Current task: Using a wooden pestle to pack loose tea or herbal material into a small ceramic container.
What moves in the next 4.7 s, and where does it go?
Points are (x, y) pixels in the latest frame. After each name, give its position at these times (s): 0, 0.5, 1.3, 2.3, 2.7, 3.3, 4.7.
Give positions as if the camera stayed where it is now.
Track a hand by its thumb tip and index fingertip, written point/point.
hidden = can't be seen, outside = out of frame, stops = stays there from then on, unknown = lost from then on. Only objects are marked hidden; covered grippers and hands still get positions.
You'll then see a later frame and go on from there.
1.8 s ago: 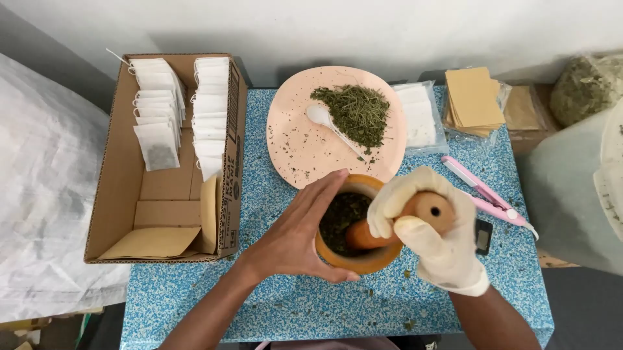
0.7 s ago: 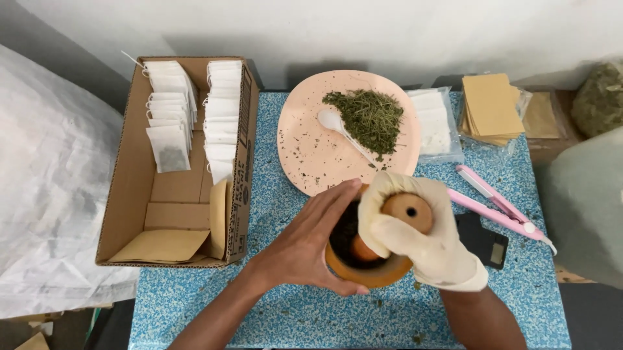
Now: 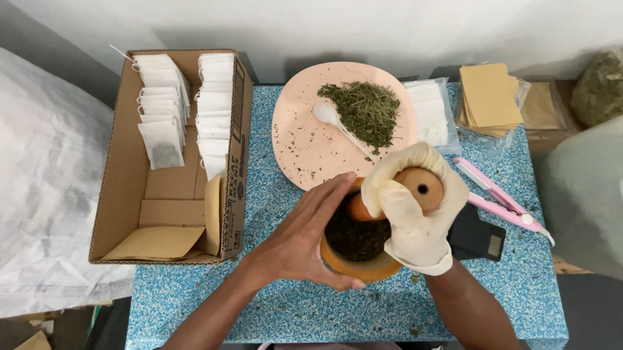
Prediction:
wooden pestle: (395, 196) (392, 185) (405, 228) (394, 247) (388, 205) (385, 219) (389, 235)
right hand: (382, 179)/(377, 183) (383, 152)/(388, 154) (392, 207)/(388, 202) (372, 239)/(370, 250) (391, 179)/(389, 190) (374, 199)/(371, 209) (384, 218)/(376, 231)

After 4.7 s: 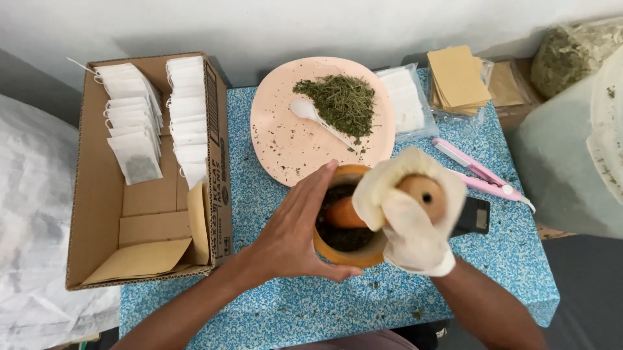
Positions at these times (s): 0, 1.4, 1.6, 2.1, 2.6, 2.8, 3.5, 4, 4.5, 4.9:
wooden pestle: (386, 205) (374, 199) (399, 220) (370, 189) (379, 183) (373, 183) (377, 199) (412, 204) (386, 195) (430, 210)
right hand: (378, 189)/(373, 203) (362, 184)/(359, 193) (396, 207)/(390, 214) (352, 176)/(349, 189) (361, 163)/(360, 174) (363, 159)/(362, 171) (373, 173)/(368, 192) (399, 191)/(393, 201) (378, 167)/(375, 182) (403, 203)/(400, 215)

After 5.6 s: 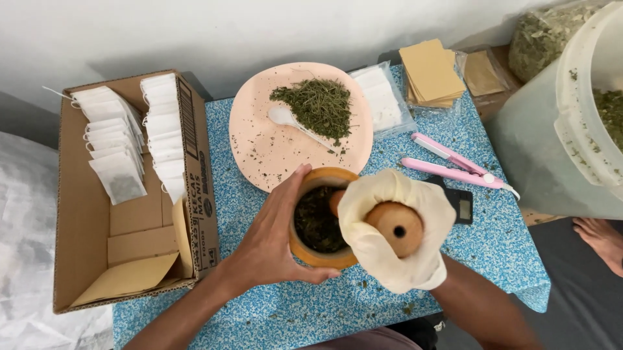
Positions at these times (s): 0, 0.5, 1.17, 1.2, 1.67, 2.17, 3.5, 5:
wooden pestle: (375, 220) (354, 177) (368, 211) (365, 208) (357, 184) (339, 207) (371, 228) (361, 208)
right hand: (351, 218)/(350, 221) (351, 141)/(350, 157) (343, 208)/(345, 219) (338, 200)/(342, 215) (361, 155)/(358, 168) (330, 189)/(326, 202) (360, 219)/(356, 233) (347, 191)/(349, 209)

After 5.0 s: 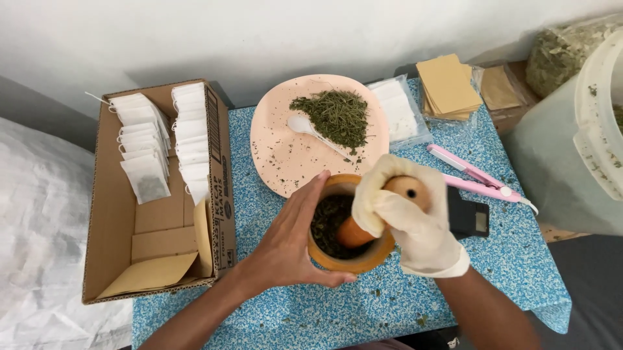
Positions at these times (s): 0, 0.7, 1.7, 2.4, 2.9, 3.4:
wooden pestle: (383, 212) (387, 208) (386, 216) (399, 224) (375, 205) (382, 214)
right hand: (370, 196)/(371, 213) (386, 188)/(375, 203) (366, 209)/(364, 216) (404, 225)/(390, 217) (397, 166)/(387, 184) (384, 197)/(377, 213)

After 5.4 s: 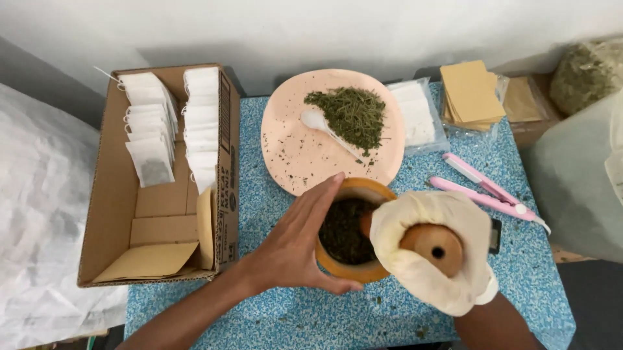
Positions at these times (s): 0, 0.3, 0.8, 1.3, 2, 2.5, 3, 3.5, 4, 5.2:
wooden pestle: (410, 240) (397, 228) (376, 207) (379, 224) (380, 223) (412, 231) (385, 234) (412, 242) (379, 224) (416, 250)
right hand: (392, 251)/(385, 252) (369, 226)/(368, 233) (393, 169)/(382, 188) (375, 194)/(370, 211) (367, 205)/(361, 219) (403, 227)/(391, 227) (381, 224)/(366, 230) (414, 235)/(401, 237) (363, 204)/(363, 219) (387, 245)/(384, 248)

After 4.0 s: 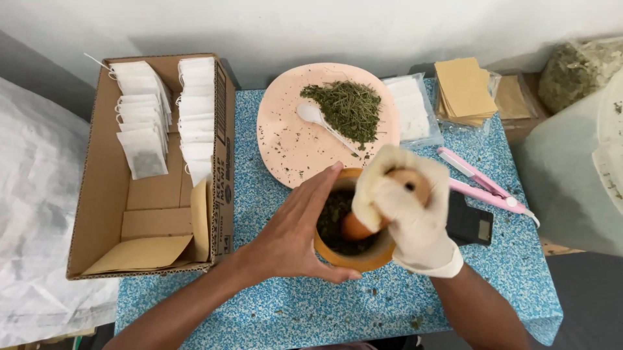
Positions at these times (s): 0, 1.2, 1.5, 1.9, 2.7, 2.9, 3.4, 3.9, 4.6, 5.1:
wooden pestle: (385, 205) (424, 227) (419, 219) (389, 195) (420, 211) (423, 217) (389, 215) (427, 212) (378, 193) (437, 227)
right hand: (370, 185)/(368, 201) (397, 220)/(391, 227) (385, 205)/(380, 217) (369, 179)/(368, 183) (414, 201)/(399, 206) (404, 204)/(397, 217) (373, 204)/(372, 210) (403, 202)/(393, 201) (368, 175)/(365, 176) (475, 219)/(438, 216)

